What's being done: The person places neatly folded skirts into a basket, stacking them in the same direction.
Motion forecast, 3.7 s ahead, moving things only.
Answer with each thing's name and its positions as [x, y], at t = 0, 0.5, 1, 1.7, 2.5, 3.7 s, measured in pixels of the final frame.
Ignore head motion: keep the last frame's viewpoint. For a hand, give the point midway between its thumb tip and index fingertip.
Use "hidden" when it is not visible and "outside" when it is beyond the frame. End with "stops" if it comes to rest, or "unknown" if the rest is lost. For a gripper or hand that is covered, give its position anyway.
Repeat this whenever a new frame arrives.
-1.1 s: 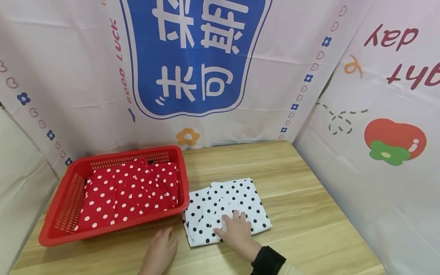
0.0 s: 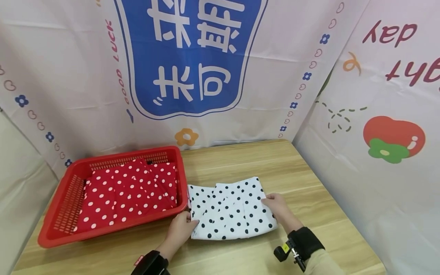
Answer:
folded white skirt with black polka dots: [230, 210] [237, 205] [239, 199] [189, 193] [148, 200] [120, 193]
left hand: [190, 221] [194, 214] [190, 208] [134, 211] [86, 224] [59, 214]
right hand: [258, 200] [267, 194] [270, 188] [227, 179] [189, 182] [161, 176]

